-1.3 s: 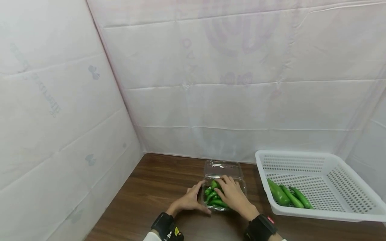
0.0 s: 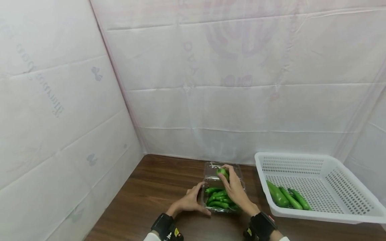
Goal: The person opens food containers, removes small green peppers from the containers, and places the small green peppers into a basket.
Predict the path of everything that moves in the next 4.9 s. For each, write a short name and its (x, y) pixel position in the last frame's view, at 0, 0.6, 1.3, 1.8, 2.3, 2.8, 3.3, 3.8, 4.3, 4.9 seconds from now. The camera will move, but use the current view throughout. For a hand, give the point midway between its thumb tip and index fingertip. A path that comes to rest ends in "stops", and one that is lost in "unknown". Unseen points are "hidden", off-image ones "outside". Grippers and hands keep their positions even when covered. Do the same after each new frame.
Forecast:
large light-green pepper with stem: (223, 173) (229, 169) (234, 168) (238, 170) (245, 165) (251, 164) (253, 163) (256, 164) (265, 161) (281, 159)
right hand: (216, 171) (221, 167) (229, 166) (231, 167) (237, 163) (246, 161) (247, 161) (250, 161) (259, 159) (277, 156)

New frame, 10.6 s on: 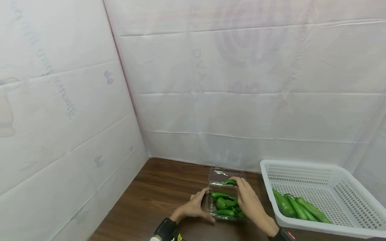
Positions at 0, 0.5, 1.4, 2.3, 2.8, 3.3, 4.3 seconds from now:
small slim green pepper: (230, 182) (236, 180) (251, 176) (263, 176) (269, 175) (274, 176) (299, 168)
right hand: (228, 184) (234, 181) (248, 178) (257, 177) (263, 176) (269, 176) (294, 169)

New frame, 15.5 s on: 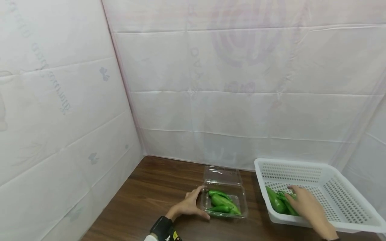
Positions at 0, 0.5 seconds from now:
right hand: (282, 191) (242, 162)

